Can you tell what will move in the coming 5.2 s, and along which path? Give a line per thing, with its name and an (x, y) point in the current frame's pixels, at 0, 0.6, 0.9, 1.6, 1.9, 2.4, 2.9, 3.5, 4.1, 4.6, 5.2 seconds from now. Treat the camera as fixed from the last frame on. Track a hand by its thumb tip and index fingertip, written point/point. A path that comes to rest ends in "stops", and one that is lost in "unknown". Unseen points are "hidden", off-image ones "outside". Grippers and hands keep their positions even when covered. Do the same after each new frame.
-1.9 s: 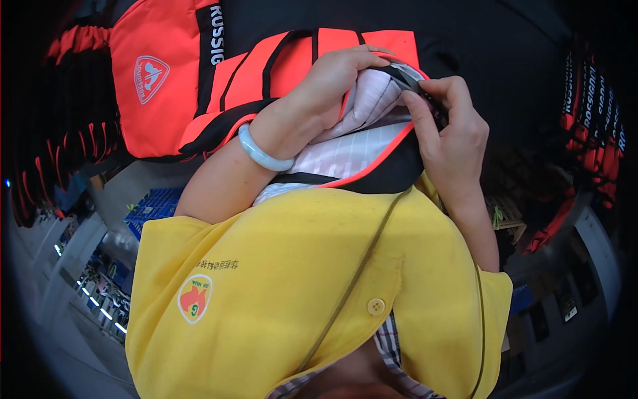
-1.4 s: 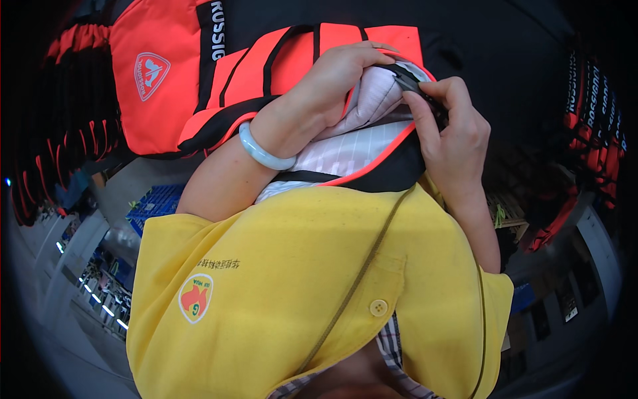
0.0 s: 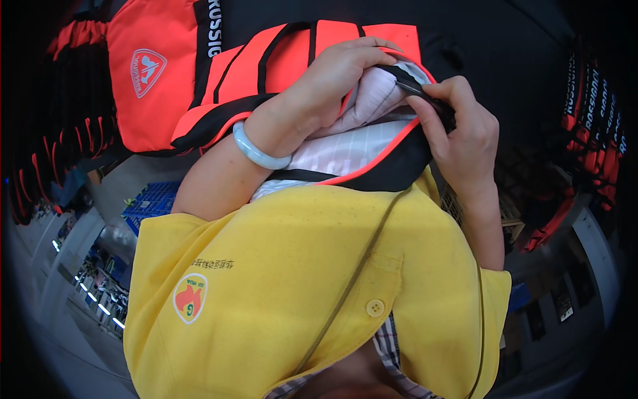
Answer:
black thread snips: (426, 96) (480, 90) (435, 89) (425, 77) (413, 75) (444, 57) (403, 66) (433, 66) (427, 69) stops
right hand: (414, 99)/(435, 94) (452, 76)/(453, 72) (407, 91)/(412, 85) (415, 84)/(412, 63) (413, 78)/(399, 54) (422, 62)/(422, 57) (411, 64)/(399, 50) (433, 73)/(438, 58) (431, 73)/(436, 61) (429, 72)/(432, 62) (426, 74)/(425, 60)

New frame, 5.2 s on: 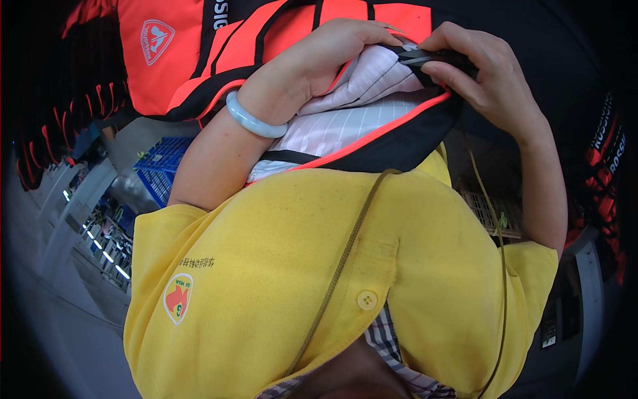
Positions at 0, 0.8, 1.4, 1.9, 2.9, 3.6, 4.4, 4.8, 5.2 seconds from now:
neon red and black bag with striped lining: (317, 85) (314, 85) (312, 82) (309, 82) (287, 98) (296, 97) (296, 90) stops
black thread snips: (431, 58) (424, 60) (492, 36) (567, 55) (567, 137) (412, 80) (422, 61) (427, 52) (409, 51)
left hand: (394, 36)/(406, 43) (393, 39)/(407, 45) (389, 37)/(404, 43) (384, 35)/(401, 40) (377, 52)/(392, 54) (364, 40)/(382, 48) (373, 94)/(375, 40) (367, 78)/(374, 48) (360, 78)/(375, 49)
right hand: (431, 66)/(432, 50) (424, 67)/(427, 55) (460, 24)/(455, 10) (545, 30)/(554, 24) (551, 95)/(542, 96) (381, 78)/(384, 66) (522, 94)/(526, 97) (431, 60)/(436, 46) (412, 56)/(422, 45)

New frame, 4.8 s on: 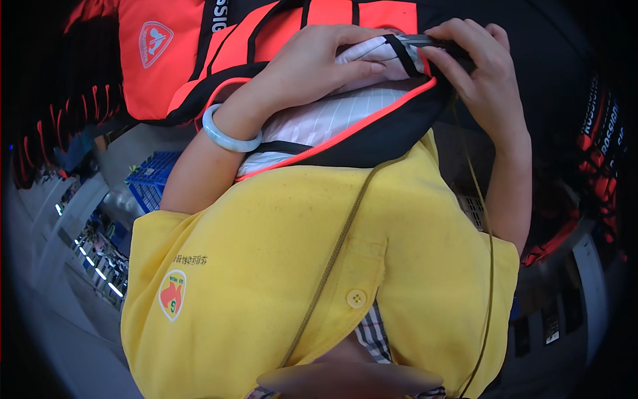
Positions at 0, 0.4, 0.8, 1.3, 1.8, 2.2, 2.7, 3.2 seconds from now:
black thread snips: (431, 42) (414, 40) (416, 38) (414, 39) (419, 37) (460, 26) (422, 49) hidden
left hand: (373, 69)/(378, 43) (366, 69)/(378, 44) (366, 71)/(379, 43) (372, 75)/(382, 46) (374, 76)/(385, 46) (377, 78)/(390, 42) stops
right hand: (435, 49)/(438, 36) (417, 45)/(426, 35) (419, 45)/(427, 34) (416, 46)/(425, 34) (425, 41)/(430, 30) (455, 33)/(460, 22) (424, 58)/(432, 41) (522, 43)/(521, 39)

